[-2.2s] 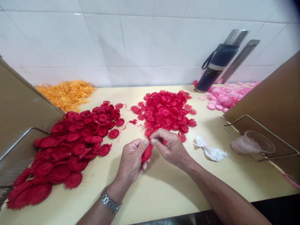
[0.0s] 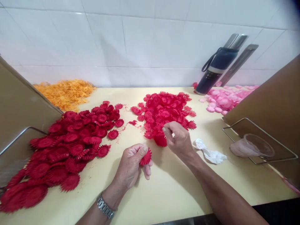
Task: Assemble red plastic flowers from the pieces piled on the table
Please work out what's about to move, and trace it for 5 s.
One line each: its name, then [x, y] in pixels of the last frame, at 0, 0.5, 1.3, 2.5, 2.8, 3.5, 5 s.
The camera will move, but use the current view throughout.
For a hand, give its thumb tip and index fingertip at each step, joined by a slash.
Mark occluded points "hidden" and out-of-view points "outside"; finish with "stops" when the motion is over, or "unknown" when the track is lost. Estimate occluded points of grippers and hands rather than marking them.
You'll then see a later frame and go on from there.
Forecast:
stack of red flower pieces: [146, 157] [143, 154] [144, 151] [143, 160] [148, 152] [142, 161] [148, 153]
right hand: [164, 130]/[161, 134] [149, 147]/[150, 147] [170, 124]/[168, 127] [145, 153]/[148, 153] [157, 139]/[156, 143] [144, 155]/[151, 156] [169, 125]/[166, 121]

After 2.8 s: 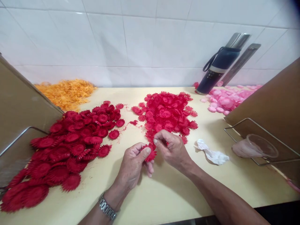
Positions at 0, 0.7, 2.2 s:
stack of red flower pieces: [150, 153] [144, 161] [150, 153]
left hand: [153, 148]/[151, 155] [148, 144]/[146, 157] [152, 149]/[149, 154]
right hand: [158, 139]/[158, 143] [146, 155]/[152, 156] [171, 125]/[168, 121]

